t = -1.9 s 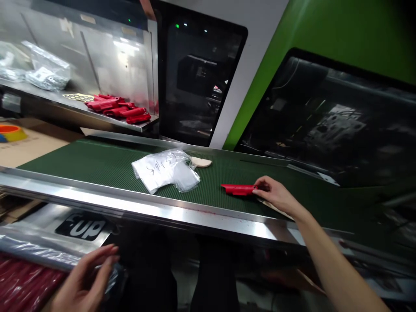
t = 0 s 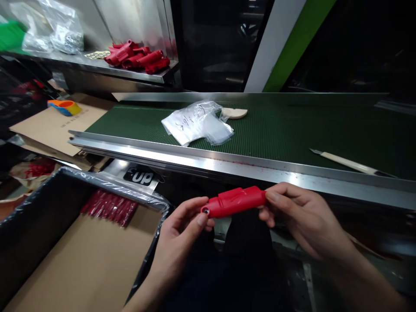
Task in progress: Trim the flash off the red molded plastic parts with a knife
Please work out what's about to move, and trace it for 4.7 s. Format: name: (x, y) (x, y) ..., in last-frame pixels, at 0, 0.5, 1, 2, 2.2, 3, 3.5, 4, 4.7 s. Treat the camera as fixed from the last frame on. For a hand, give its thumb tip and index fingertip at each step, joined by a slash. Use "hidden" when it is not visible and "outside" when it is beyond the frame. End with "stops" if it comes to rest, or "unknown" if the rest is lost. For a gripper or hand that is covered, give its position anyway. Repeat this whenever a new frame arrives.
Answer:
red molded plastic part: (234, 201) (230, 209) (214, 199) (175, 205) (166, 207) (178, 210) (213, 225) (220, 213) (222, 220)
small clear plastic bag: hidden hidden hidden hidden (215, 133) (209, 202) (215, 212) (221, 222) (212, 219)
left hand: (204, 211)/(204, 201) (195, 213)/(193, 195) (184, 201)/(187, 194) unknown
right hand: (267, 195)/(262, 202) (260, 224)/(256, 220) (243, 200)/(238, 203) (211, 132)/(214, 131) (215, 123)/(219, 123) (216, 186)/(213, 191) (218, 225)/(209, 226) (253, 196)/(246, 211) (257, 228)/(248, 226)

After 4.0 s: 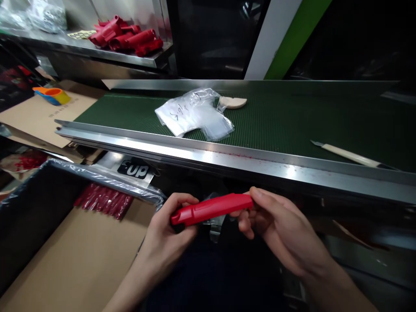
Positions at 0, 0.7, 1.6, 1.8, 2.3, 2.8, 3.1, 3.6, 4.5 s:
red molded plastic part: (213, 208) (215, 215) (216, 222) (215, 221) (250, 221) (210, 227) (205, 222) (196, 203) (188, 219)
small clear plastic bag: (214, 217) (205, 213) (206, 208) (211, 211) (202, 202) (191, 203) (188, 200) (173, 194) (184, 215)
left hand: (190, 223)/(197, 207) (194, 219)/(195, 203) (193, 221)/(198, 220) (194, 221)/(198, 222) (193, 199)/(193, 205) (189, 200)/(193, 204) (188, 211)/(196, 210) (185, 212)/(185, 208) (192, 236)/(192, 246)
right hand: (250, 190)/(241, 205) (252, 224)/(243, 221) (255, 243)/(248, 237) (253, 238)/(246, 233) (289, 259)/(280, 255) (254, 273)/(225, 261) (230, 250)/(214, 246) (218, 225)/(212, 219) (205, 236)/(192, 229)

